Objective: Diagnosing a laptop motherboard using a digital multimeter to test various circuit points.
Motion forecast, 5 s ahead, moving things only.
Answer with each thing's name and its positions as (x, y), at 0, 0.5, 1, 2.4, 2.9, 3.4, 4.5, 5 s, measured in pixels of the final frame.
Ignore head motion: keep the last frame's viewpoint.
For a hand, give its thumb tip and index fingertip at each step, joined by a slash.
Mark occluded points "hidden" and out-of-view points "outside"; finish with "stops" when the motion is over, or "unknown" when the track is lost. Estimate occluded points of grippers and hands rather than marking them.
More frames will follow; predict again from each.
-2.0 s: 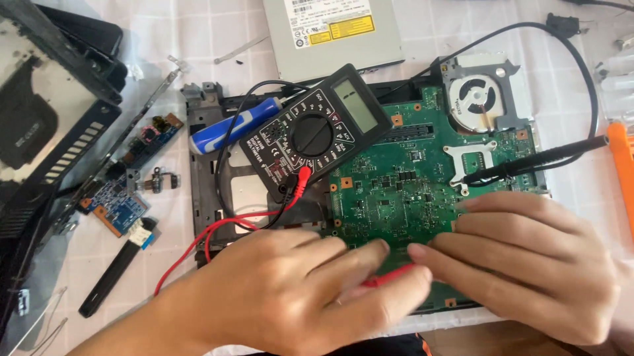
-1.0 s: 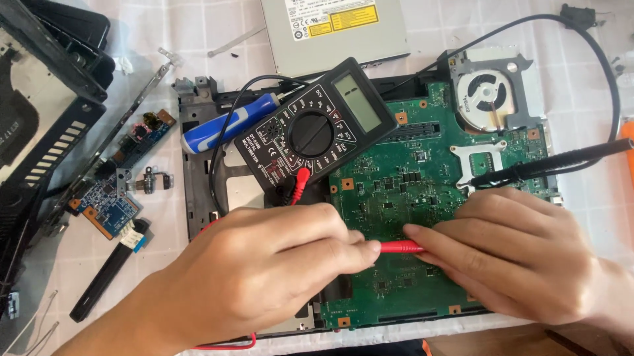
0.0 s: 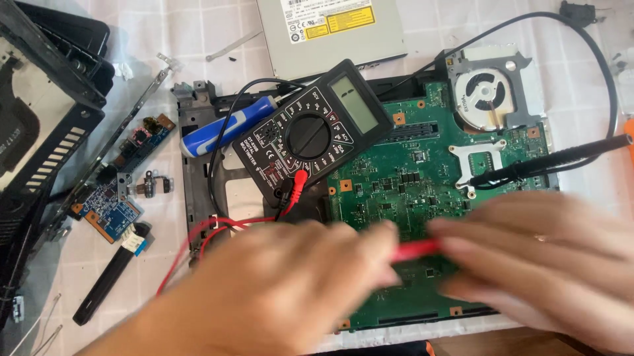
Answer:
red multimeter probe: (404, 251) (312, 187) (317, 189) stops
black multimeter probe: (551, 160) (551, 160) (535, 180) (534, 178) (526, 182) (530, 185) (529, 184) (532, 179)
left hand: (388, 276)/(388, 231) (295, 206)/(275, 208) (298, 207)/(296, 193) (299, 206)/(297, 183) (297, 206)/(295, 185) (285, 198)/(289, 190) (289, 201)/(292, 186) (295, 205)/(292, 185)
right hand: (462, 295)/(460, 240) (587, 140)/(578, 148) (561, 182)/(534, 179) (569, 199)/(528, 175) (579, 204)/(532, 173) (572, 192)/(532, 170) (567, 184)/(531, 166) (577, 182)/(531, 172)

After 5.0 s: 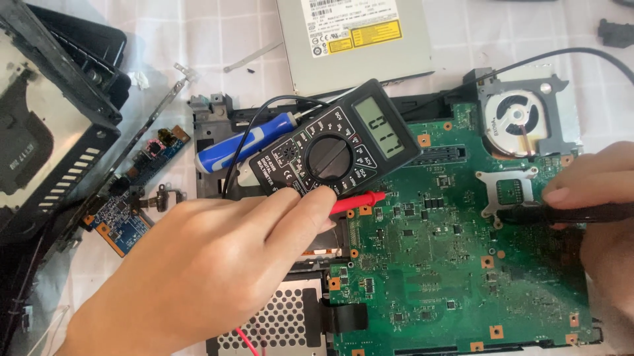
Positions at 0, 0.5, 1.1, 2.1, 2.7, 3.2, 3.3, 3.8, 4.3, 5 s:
left hand: (314, 225)/(312, 205) (315, 225)/(316, 206) (297, 218)/(315, 197) (299, 216)/(314, 197) (314, 227)/(317, 202) (316, 230)/(321, 204) (316, 229)/(322, 205) (316, 229)/(323, 200) (311, 227)/(321, 202) (298, 222)/(319, 199)
right hand: (618, 213)/(562, 196) (629, 196)/(558, 193) (612, 229)/(559, 194) (617, 230)/(560, 191) (621, 207)/(565, 196) outside/(547, 197) outside/(547, 194) (616, 202)/(548, 194) stops

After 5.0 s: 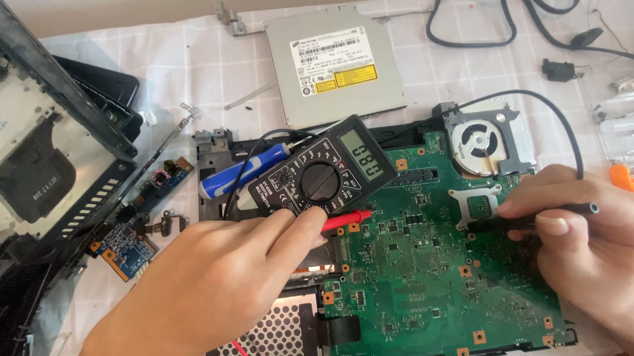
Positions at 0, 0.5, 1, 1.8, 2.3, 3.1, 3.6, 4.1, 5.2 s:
left hand: (292, 241)/(310, 220) (288, 240)/(310, 219) (290, 240)/(308, 222) (304, 237)/(307, 224) (311, 240)/(308, 226) (312, 241)/(310, 221) (299, 232)/(310, 223) (306, 238)/(311, 222) (299, 241)/(310, 225)

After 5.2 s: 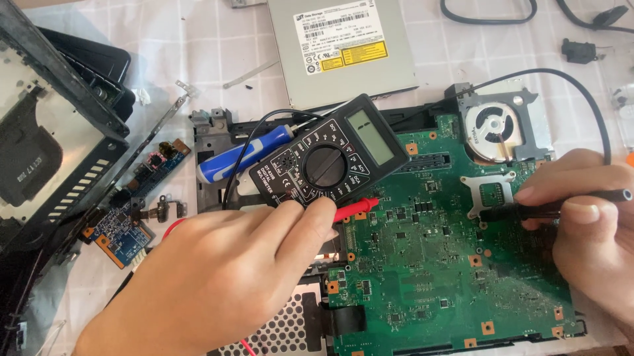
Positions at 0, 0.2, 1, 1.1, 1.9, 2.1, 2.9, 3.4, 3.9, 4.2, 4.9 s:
red multimeter probe: (339, 214) (338, 213) (336, 214) (336, 214) (336, 214) (336, 214) (335, 214) (321, 215) (327, 222) (327, 223) (339, 233)
left hand: (304, 229)/(316, 212) (304, 227)/(314, 213) (308, 227)/(314, 212) (306, 228)/(313, 213) (301, 226)/(313, 214) (297, 227)/(314, 213) (301, 227)/(314, 214) (298, 257)/(302, 209) (295, 262)/(308, 216) (302, 285)/(311, 221) (323, 250)/(316, 231)

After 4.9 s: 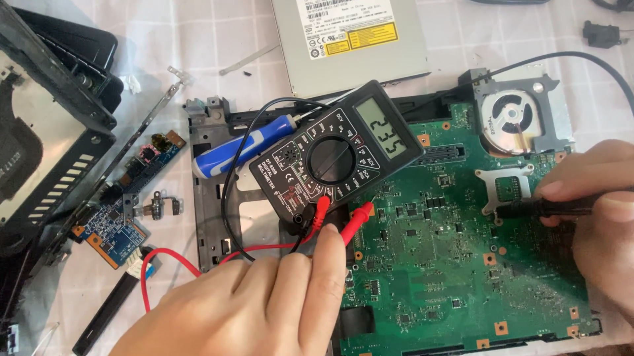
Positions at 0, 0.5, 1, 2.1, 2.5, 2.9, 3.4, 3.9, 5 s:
left hand: (330, 252)/(322, 231) (332, 252)/(323, 229) (333, 255)/(326, 228) (333, 257)/(328, 230) (338, 262)/(329, 228) (328, 264)/(332, 230) (323, 260)/(324, 227) (315, 268)/(330, 226) (325, 331)/(322, 227)
right hand: (618, 198)/(556, 191) (611, 193)/(553, 188) (618, 191)/(552, 191) (620, 192)/(550, 187) (616, 194)/(546, 189) (619, 193)/(555, 191) (564, 209)/(541, 200) (567, 205)/(545, 195) (571, 206)/(544, 199)

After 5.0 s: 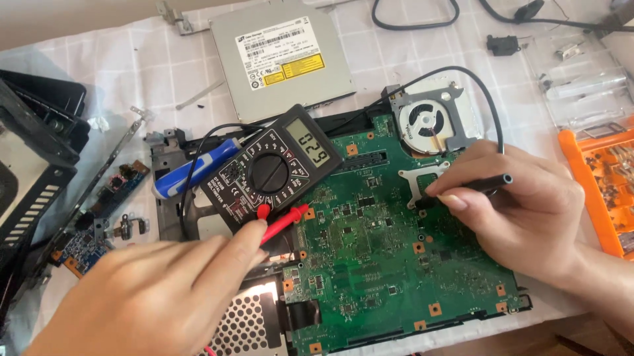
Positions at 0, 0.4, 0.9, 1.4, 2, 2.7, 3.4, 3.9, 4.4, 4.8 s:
red multimeter probe: (268, 232) (264, 225) (263, 223) (276, 213) (257, 213) (263, 221) (264, 219) (257, 220) (258, 226) (260, 225)
black multimeter probe: (464, 191) (464, 192) (466, 192) (469, 192) (473, 189) (475, 192) stops
left hand: (254, 315)/(255, 229) (243, 244)/(240, 230) (251, 237)/(237, 233) (255, 222)/(258, 211) (232, 202)/(235, 251) (242, 220)/(242, 261) (245, 220)/(243, 260) (235, 223)/(225, 263) (234, 231)/(200, 278) (235, 231)/(199, 271)
right hand: (448, 192)/(437, 189) (449, 192)/(439, 189) (454, 191)/(443, 186) (456, 191)/(447, 187) (462, 183)/(444, 184) (465, 192)/(447, 186) (465, 191)/(447, 185) (470, 189)/(451, 187) stops

